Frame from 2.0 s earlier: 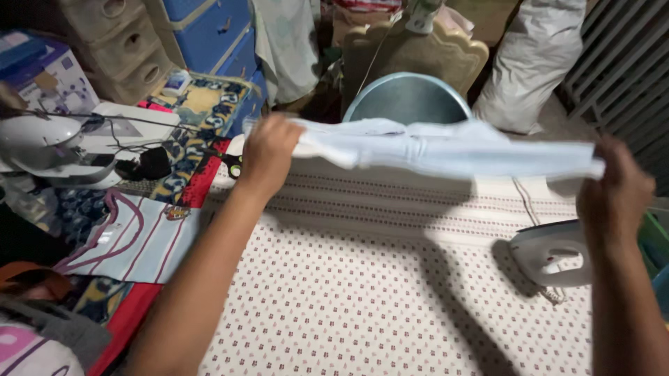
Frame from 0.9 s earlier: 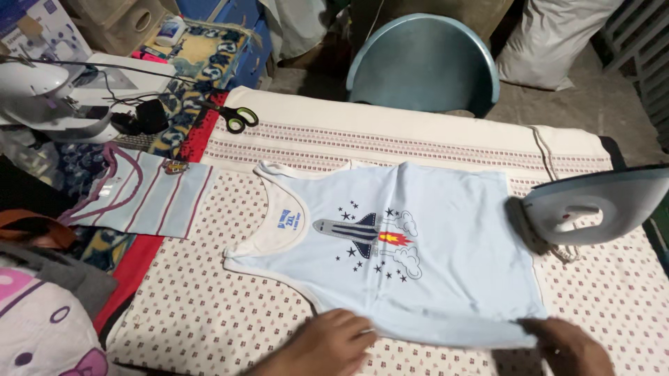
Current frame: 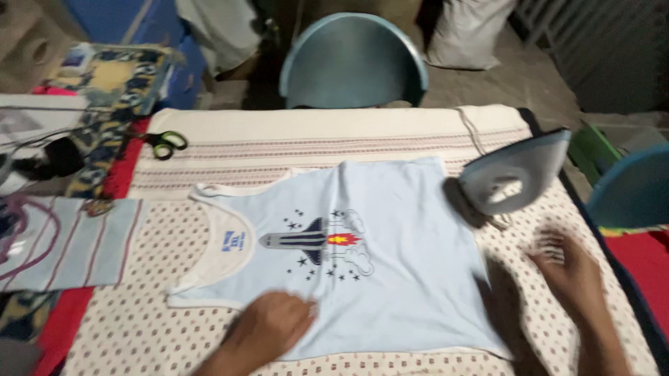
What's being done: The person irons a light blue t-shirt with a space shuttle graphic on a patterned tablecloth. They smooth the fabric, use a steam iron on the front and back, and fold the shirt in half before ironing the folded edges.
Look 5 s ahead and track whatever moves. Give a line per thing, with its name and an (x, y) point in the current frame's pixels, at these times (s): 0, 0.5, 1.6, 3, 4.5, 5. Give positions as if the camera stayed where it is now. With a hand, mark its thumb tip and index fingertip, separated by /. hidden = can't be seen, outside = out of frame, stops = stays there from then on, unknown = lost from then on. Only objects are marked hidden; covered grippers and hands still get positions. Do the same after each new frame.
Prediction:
light blue sleeveless shirt with space shuttle print: (350, 253) (350, 253) (337, 251) (343, 244) stops
grey and white clothes iron: (512, 178) (536, 170) (509, 187) stops
left hand: (309, 322)/(309, 308) (312, 217)/(317, 211) (306, 183)/(292, 182) (290, 162)/(290, 156) (289, 166)/(288, 156) (219, 202)/(213, 185)
right hand: (534, 259)/(547, 243) (529, 182)/(538, 172) (428, 169)/(443, 178) (437, 168)/(447, 170) (440, 150)/(444, 149) (286, 217)/(278, 202)

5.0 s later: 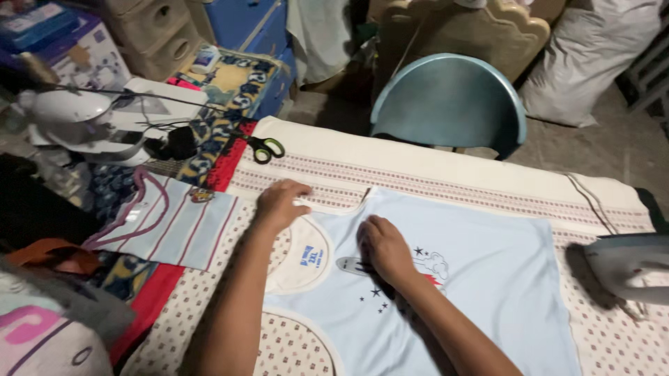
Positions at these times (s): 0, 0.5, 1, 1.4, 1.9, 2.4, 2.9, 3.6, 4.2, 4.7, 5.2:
light blue sleeveless shirt with space shuttle print: (429, 287) (415, 286) (416, 284) (419, 283) (421, 281) (423, 286) (413, 291) (412, 291) (404, 293) (412, 292) (404, 286)
left hand: (308, 210)/(306, 193) (323, 215)/(322, 206) (295, 198)/(298, 201) (295, 183)/(301, 178) (286, 200)/(286, 191) (267, 237)/(254, 230) (248, 297)/(246, 293) (262, 281)/(240, 265) outside (333, 375)/(351, 372) (405, 260)/(401, 235)
right hand: (370, 241)/(365, 224) (341, 231)/(367, 208) (344, 232)/(364, 208) (362, 225)/(387, 201) (369, 196)/(376, 186) (354, 233)/(351, 213) (277, 300)/(275, 271) (275, 298)/(282, 258) outside/(574, 371) outside (531, 280)/(547, 291)

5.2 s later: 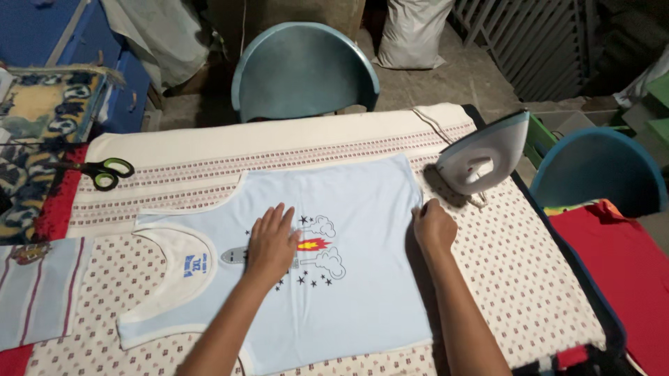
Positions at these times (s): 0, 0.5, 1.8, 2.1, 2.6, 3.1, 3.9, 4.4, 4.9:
grey and white clothes iron: (484, 157) (484, 157) (484, 157) (484, 157) (484, 157) (494, 177) (213, 207) (207, 202) (264, 191)
left hand: (300, 232)/(291, 210) (301, 228)/(293, 202) (281, 218)/(282, 202) (288, 257)/(280, 226) (364, 302)/(359, 261) (339, 263)/(326, 240) (154, 210)/(142, 213) (154, 210)/(139, 218) (149, 209)/(136, 217)
right hand: (414, 209)/(428, 213) (321, 239)/(320, 213) (307, 242)/(306, 215) (390, 236)/(400, 207) (428, 274)/(442, 247) (487, 183)/(501, 174) (213, 213)/(228, 188) (212, 209)/(236, 188) (271, 196)/(293, 178)

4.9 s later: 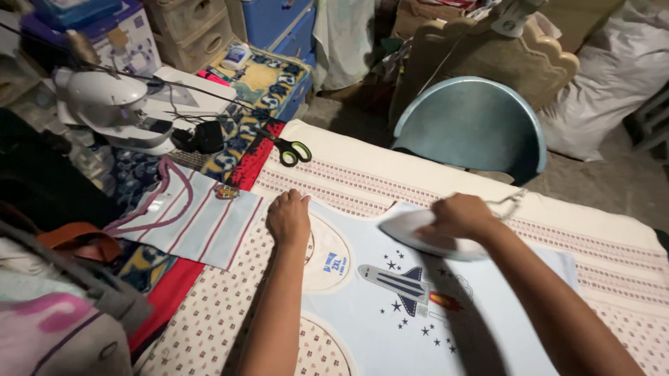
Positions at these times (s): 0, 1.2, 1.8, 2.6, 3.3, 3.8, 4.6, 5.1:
grey and white clothes iron: (434, 233) (365, 222) (347, 209) (453, 238) (456, 229) (549, 322) (550, 294) (580, 291)
left hand: (308, 197)/(296, 199) (297, 206)/(293, 195) (297, 208)/(280, 187) (310, 201)/(302, 193) (306, 199)/(301, 192) (322, 203)/(322, 195) (431, 237)/(419, 209) (465, 250)/(453, 218)
right hand: (419, 234)/(443, 225) (346, 216)/(370, 211) (328, 208)/(349, 194) (439, 235)/(465, 227) (433, 220)/(457, 215) (514, 305)/(542, 304) (513, 267)/(544, 280) (542, 263)/(571, 274)

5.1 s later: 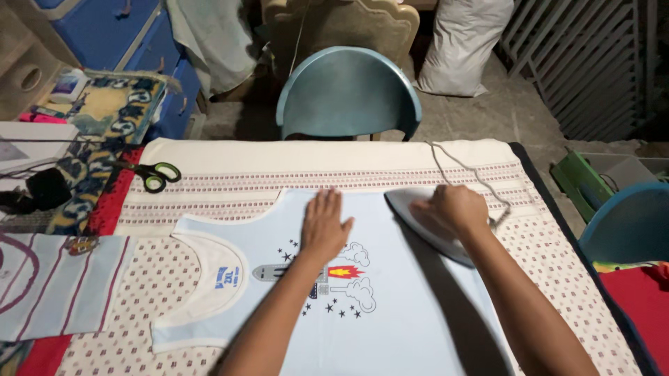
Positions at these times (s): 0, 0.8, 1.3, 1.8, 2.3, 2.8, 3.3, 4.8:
grey and white clothes iron: (434, 223) (457, 233) (445, 247) (355, 352) (215, 332) (220, 328) (356, 371) (356, 367)
left hand: (353, 217)/(336, 191) (361, 224)/(345, 196) (325, 253)/(316, 228) (159, 330)/(127, 317) (145, 326)/(125, 316) (132, 333)/(109, 317) outside (281, 362)/(286, 347)
right hand: (413, 207)/(440, 207) (438, 208)/(468, 220) (427, 241)/(453, 236) (345, 358)/(368, 330) (191, 346)/(220, 310) (193, 341)/(221, 307) outside/(371, 349) outside/(363, 361)

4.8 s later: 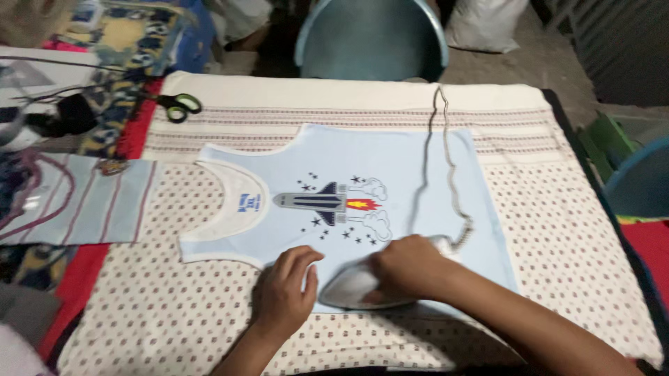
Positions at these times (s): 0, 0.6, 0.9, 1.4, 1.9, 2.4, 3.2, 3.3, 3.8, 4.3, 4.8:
grey and white clothes iron: (378, 282) (468, 272) (448, 199) (452, 216) (487, 289) (427, 175) (469, 168) (469, 168) (479, 219) (474, 168) (473, 166)
left hand: (313, 269)/(318, 257) (389, 234)/(389, 212) (387, 237)/(387, 213) stops
right hand: (372, 304)/(385, 278) (446, 262)/(474, 259) (429, 179)/(457, 183) (433, 201)/(465, 207) (473, 281)/(499, 274) (407, 161)/(433, 160) (453, 139)/(477, 160) (454, 138)/(476, 160) (460, 188)/(488, 211) (461, 137)/(481, 158) (462, 136)/(485, 153)

